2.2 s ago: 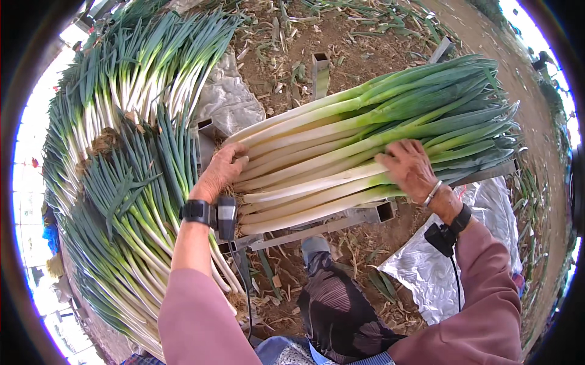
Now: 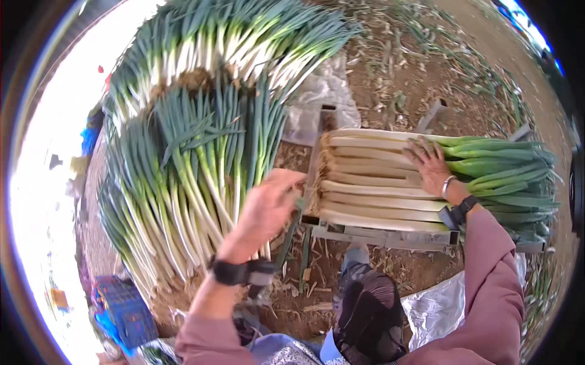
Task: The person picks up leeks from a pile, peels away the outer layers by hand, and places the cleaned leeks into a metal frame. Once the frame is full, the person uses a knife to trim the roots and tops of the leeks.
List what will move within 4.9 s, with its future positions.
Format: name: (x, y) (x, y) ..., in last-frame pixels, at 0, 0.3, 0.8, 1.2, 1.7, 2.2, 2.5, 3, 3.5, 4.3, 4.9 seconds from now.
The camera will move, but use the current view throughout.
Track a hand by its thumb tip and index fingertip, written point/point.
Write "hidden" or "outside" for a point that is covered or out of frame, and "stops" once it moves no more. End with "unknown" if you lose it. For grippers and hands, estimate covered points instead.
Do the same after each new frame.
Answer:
long white-stemmed leek: hidden hidden (244, 226) (244, 226) (253, 215) (215, 242) (230, 304) outside outside outside outside
small bunch of leeks: hidden hidden (256, 209) (256, 209) (263, 202) (229, 228) hidden hidden hidden (256, 207) (256, 207)
left hand: (298, 196)/(301, 184) (189, 298)/(189, 292) (181, 311)/(185, 306) (177, 320)/(181, 317) (185, 328)/(191, 325) (219, 325)/(222, 318) outside/(253, 364) outside outside outside outside
right hand: (408, 178)/(407, 150) (425, 143)/(422, 115) (252, 246)/(254, 230) (267, 247)/(271, 248) (271, 258)/(284, 247) (234, 289)/(244, 287) (252, 274)/(254, 284) (149, 364)/(149, 353) (181, 364)/(185, 364) (282, 317)/(281, 313) (286, 318)/(286, 310)

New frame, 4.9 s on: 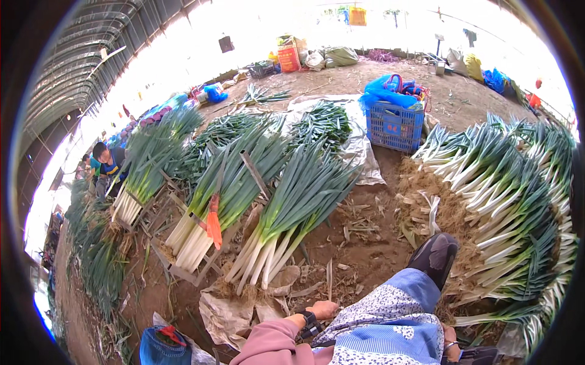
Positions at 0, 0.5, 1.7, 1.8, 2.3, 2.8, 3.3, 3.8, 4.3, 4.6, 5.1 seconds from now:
small bunch of leeks: (494, 318) (494, 318) (494, 318) (494, 318) (494, 318) (494, 318) (494, 318) (493, 316) (509, 305) (506, 302) (502, 313)
left hand: (332, 314)/(332, 311) (331, 319)/(331, 314) (329, 315)/(329, 312) (329, 317)/(330, 314) (347, 264)/(346, 264) (486, 250)/(489, 247) (486, 278)/(488, 276) (474, 293)/(481, 291) (478, 295)/(481, 288) (465, 315)/(456, 320) (454, 312)/(451, 317)
right hand: (436, 329)/(437, 328) (436, 329)/(437, 328) (436, 331)/(437, 328) (435, 332)/(437, 330) (429, 331)/(431, 328) (429, 333)/(433, 332) (453, 326)/(454, 328) (453, 319)/(462, 331) (476, 316)/(477, 315) (464, 320)/(460, 320) (451, 320)/(448, 318)

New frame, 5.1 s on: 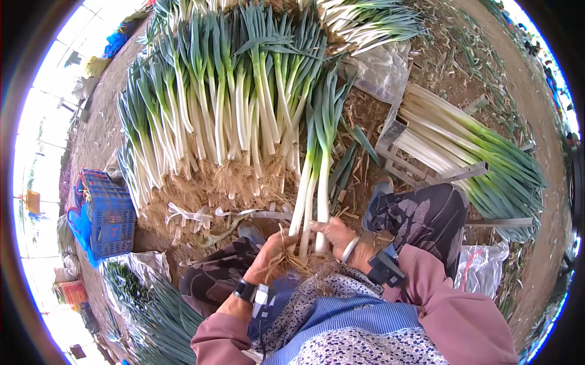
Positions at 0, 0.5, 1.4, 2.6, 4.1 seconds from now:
small bunch of leeks: (318, 157) (323, 165) (501, 133) (474, 132) hidden
left hand: (298, 235)/(306, 233) (302, 249)/(296, 241) (369, 215)/(366, 154) (424, 113)/(436, 97) (197, 342)/(198, 345)
right hand: (311, 224)/(309, 223) (309, 188)/(293, 197) (567, 132)/(556, 116) (485, 145)/(487, 133) (459, 129)/(455, 113)

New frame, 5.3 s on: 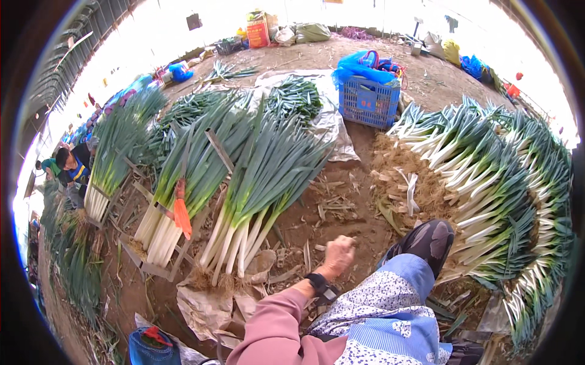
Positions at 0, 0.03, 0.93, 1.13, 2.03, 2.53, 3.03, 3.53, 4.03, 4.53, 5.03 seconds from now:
left hand: (346, 246)/(346, 240) (354, 246)/(354, 242) (496, 319)/(497, 320) (487, 342)/(488, 343) (475, 353)/(482, 355) (477, 351)/(485, 354) (481, 348)/(486, 350) (470, 339)/(468, 341) (465, 346)/(468, 344) stops

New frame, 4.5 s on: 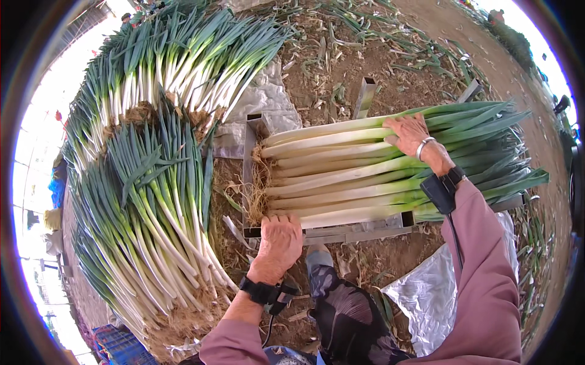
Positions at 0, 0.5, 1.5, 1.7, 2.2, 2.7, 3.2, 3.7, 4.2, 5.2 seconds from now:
left hand: (299, 236)/(289, 223) (300, 239)/(289, 226) (298, 242)/(286, 222) (295, 237)/(287, 219) (295, 239)/(287, 219) (295, 236)/(287, 216) (288, 261)/(288, 235) (214, 346)/(205, 335) (225, 350)/(219, 339) outside/(206, 364)
right hand: (388, 140)/(386, 126) (387, 121)/(382, 106) (324, 127)/(321, 117) (326, 130)/(318, 112) (352, 148)/(350, 144) (337, 143)/(331, 134) (399, 153)/(396, 145) (394, 160)/(385, 148) (398, 147)/(386, 137) (198, 254)/(192, 230)

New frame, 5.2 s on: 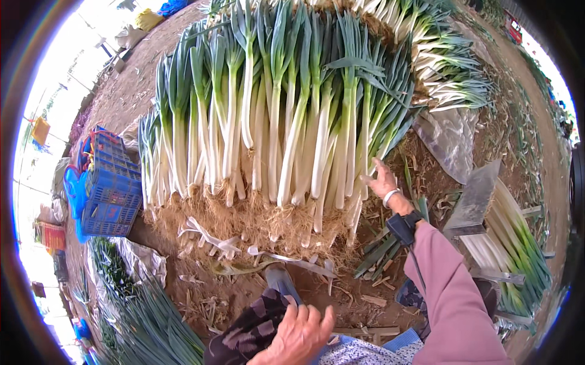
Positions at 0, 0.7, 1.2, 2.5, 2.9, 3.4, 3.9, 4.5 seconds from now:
leek with a curved white stem: (348, 105) (361, 107) (358, 211) (365, 298) outside outside outside outside
leeks with dark green tops: (366, 119) (376, 114) (378, 211) (382, 286) stops
left hand: (317, 331)/(331, 306) (332, 318)/(332, 295) (363, 310)/(363, 313) outside outside outside outside (243, 364)/(223, 359)
right hand: (361, 180)/(374, 157) (367, 187)/(389, 155) (362, 297)/(363, 272) (392, 266)/(369, 276) outside (331, 364)/(325, 363) (378, 305)/(373, 308) (405, 271)/(402, 271)

